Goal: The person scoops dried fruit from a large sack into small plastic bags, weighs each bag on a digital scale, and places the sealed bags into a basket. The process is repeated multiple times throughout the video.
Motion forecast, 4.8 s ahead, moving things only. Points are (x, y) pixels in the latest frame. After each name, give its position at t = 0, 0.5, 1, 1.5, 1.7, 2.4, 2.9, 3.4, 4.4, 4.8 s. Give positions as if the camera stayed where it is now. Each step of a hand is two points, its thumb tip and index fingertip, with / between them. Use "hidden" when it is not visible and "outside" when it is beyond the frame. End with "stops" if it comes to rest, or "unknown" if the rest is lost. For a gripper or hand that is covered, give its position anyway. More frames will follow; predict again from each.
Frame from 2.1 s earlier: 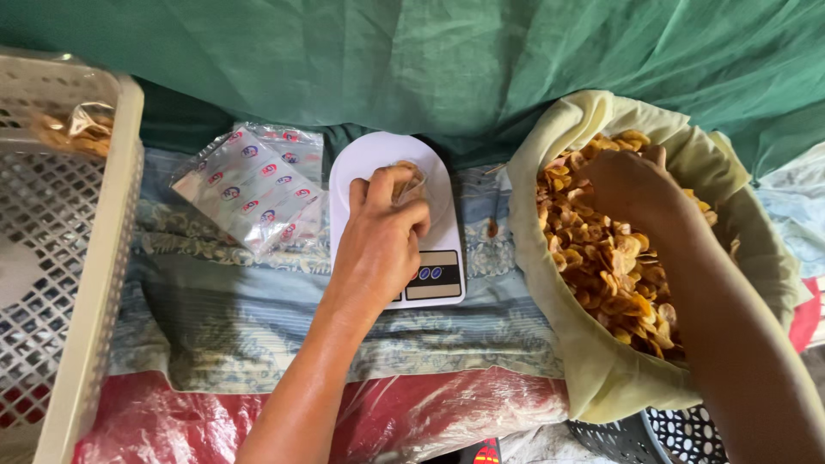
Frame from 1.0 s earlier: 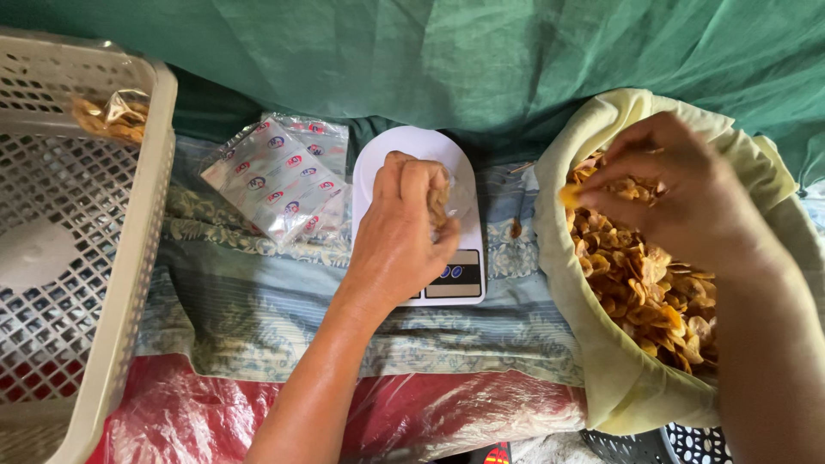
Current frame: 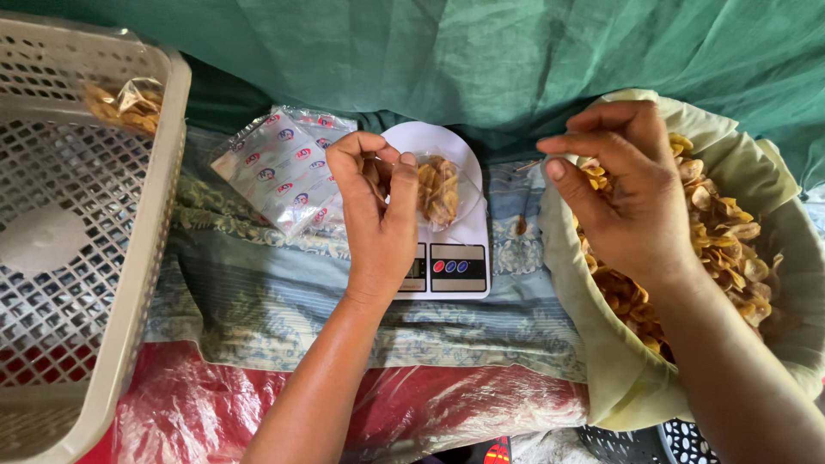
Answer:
clear plastic bag of dried fruit chips: (438, 189) (438, 189) (438, 189) (461, 191) (466, 226) (480, 206) (476, 212) (480, 177) (90, 135) (115, 136)
left hand: (410, 162)/(380, 144) (411, 162)/(384, 147) (436, 184)/(450, 174) (442, 212)/(436, 197) (451, 181)/(434, 171) (489, 230)/(486, 198) (471, 215)/(471, 193) (440, 181)/(415, 143) (302, 156)/(315, 145) (313, 157)/(310, 134)
right hand: (548, 166)/(548, 153) (547, 176)/(547, 163) (542, 213)/(505, 207) (500, 198)/(488, 186) (519, 209)/(523, 195) (528, 200)/(552, 104) (497, 195)/(491, 162) (494, 141)/(493, 129) (58, 98)/(53, 95) (59, 78)/(42, 45)

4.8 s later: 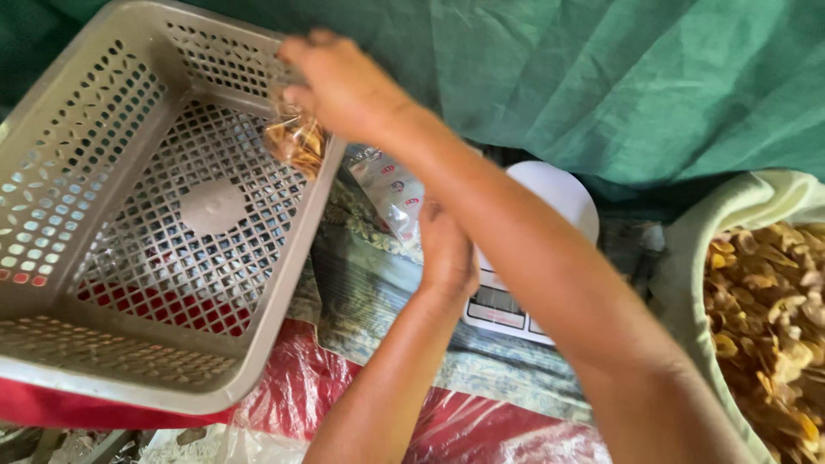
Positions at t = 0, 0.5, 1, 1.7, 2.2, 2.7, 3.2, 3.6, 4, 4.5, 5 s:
small clear plastic bag: hidden hidden hidden (641, 205) (620, 278) (627, 292) (659, 335) (660, 348) (636, 302) (654, 294) (658, 276)
printed pack of plastic bags: (391, 191) (434, 179) (419, 159) (416, 188) stops
left hand: (463, 185)/(463, 165) (436, 185)/(436, 162) (431, 197)/(430, 161) (551, 213)/(555, 205) (619, 257)/(610, 255) (627, 274)/(614, 274) (647, 286)/(617, 284) (641, 294)/(613, 287) (636, 291)/(603, 280) (640, 312)/(658, 269) (622, 325)/(659, 320)
right hand: (289, 93)/(288, 67) (479, 240)/(469, 236) (440, 223)/(427, 199) (673, 201)/(651, 211) (639, 262)/(651, 222) (641, 275)/(640, 251) (638, 271)/(646, 273) (630, 273)/(644, 279) (665, 279)/(656, 259) (648, 278)/(639, 278) (692, 231)/(706, 228)

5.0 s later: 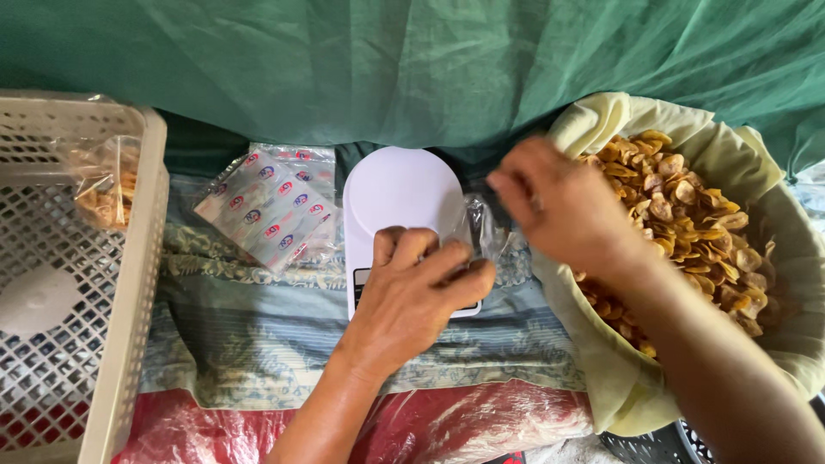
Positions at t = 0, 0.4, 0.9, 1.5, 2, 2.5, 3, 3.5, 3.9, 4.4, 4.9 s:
small clear plastic bag: (477, 235) (476, 250) (462, 258) (520, 261) (518, 258) (525, 264) (522, 265) (507, 273) (515, 272) (496, 275) (521, 273)
yellow dried fruit chip: hidden hidden hidden hidden hidden (629, 217) (558, 241) (555, 277) (534, 254) (512, 281) hidden
left hand: (460, 291)/(485, 276) (466, 298)/(489, 289) (502, 318)/(450, 193) (507, 304)/(504, 275) (514, 314)/(513, 288) (518, 319)/(517, 293) (519, 322)/(515, 290) (504, 281)/(508, 274) (511, 293)/(494, 293) (515, 299)/(509, 284) (506, 302)/(518, 283)
right hand: (491, 184)/(504, 177) (493, 276)/(486, 258) (516, 298)/(501, 281) (631, 254)/(619, 207) (626, 258)/(637, 239) (643, 228)/(637, 215) (584, 240)/(578, 224) (564, 267)/(545, 254) (553, 251)/(556, 234) (509, 275)/(504, 269) (527, 260)/(516, 247)

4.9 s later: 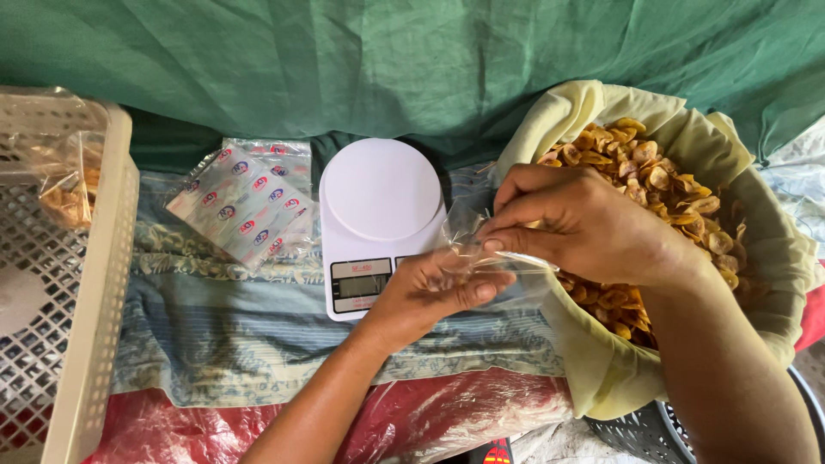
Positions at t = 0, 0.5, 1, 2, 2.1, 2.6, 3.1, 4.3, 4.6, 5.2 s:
small clear plastic bag: (492, 260) (525, 284) (524, 278) (501, 271) (500, 270) (499, 273) (500, 263) (486, 274) (483, 255) (512, 261)
yellow dried fruit chip: hidden hidden (604, 198) (520, 235) (515, 235) (514, 246) (538, 231) hidden hidden hidden
left hand: (479, 290)/(491, 271) (500, 308)/(508, 296) (503, 310)/(511, 298) (493, 297)/(495, 287) (493, 298)/(496, 287) (491, 294)/(496, 283) (480, 283)/(489, 278) (469, 264)/(489, 265) (469, 276)/(470, 222) (495, 300)/(507, 283)
right hand: (497, 247)/(486, 234) (598, 209)/(594, 196) (619, 213)/(618, 192) (548, 253)/(555, 232) (543, 254)/(550, 235) (539, 263)/(544, 243) (566, 240)/(560, 220) (518, 262)/(504, 257) (527, 253)/(519, 238) (567, 230)/(558, 200)

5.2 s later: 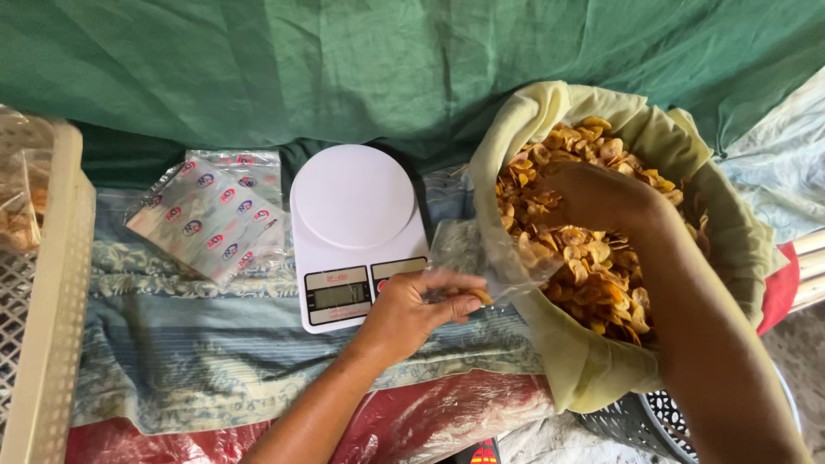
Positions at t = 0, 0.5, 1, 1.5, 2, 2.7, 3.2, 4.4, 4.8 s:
small clear plastic bag: (487, 263) (484, 260) (480, 258) (482, 257) (463, 250) (479, 249) (483, 252) (475, 265) (475, 275)
small bunch of dried fruit chips: hidden hidden hidden (575, 149) (499, 182) (508, 178) (510, 195) (470, 214) (456, 235)
left hand: (472, 303)/(483, 285) (468, 301)/(476, 284) (467, 300)/(475, 286) (467, 306)/(474, 284) (452, 273)/(467, 267) (451, 266)/(472, 251) (453, 274)/(477, 273) (448, 272)/(478, 264) (464, 289)/(484, 262)
right hand: (541, 229)/(531, 200) (535, 227)/(542, 218) (558, 238)/(560, 227) (598, 152)/(593, 132) (512, 188)/(513, 172) (527, 184)/(523, 167) (528, 204)/(525, 191) (482, 229)/(485, 212) (478, 255)/(477, 242)

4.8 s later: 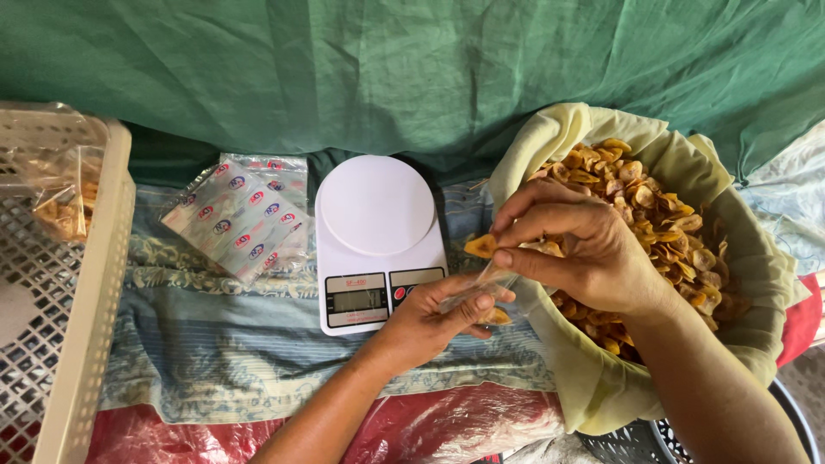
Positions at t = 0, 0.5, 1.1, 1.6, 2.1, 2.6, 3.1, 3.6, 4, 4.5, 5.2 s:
small clear plastic bag: (495, 286) (512, 287) (511, 288) (491, 283) (492, 280) (526, 284) (568, 280) (510, 249) (510, 256) (517, 261) (527, 267)
small bunch of dried fruit chips: (482, 246) (543, 239) (519, 256) hidden hidden hidden hidden hidden hidden hidden hidden
left hand: (485, 299)/(505, 274) (485, 300)/(505, 277) (484, 300)/(504, 284) (473, 292)/(501, 270) (491, 312)/(507, 289) (507, 319)/(518, 298) (536, 313)/(544, 293) (494, 283)/(499, 267) (496, 286)/(499, 270) (503, 291)/(506, 270) (515, 305)/(516, 279)
right hand: (503, 266)/(503, 253) (554, 241)/(550, 233) (538, 258)/(533, 245) (532, 285)/(516, 263) (560, 261)/(551, 194) (632, 238)/(638, 200) (618, 258)/(615, 232) (609, 292)/(615, 260) (605, 231)/(606, 212) (589, 258)/(570, 234) (594, 228)/(602, 211)

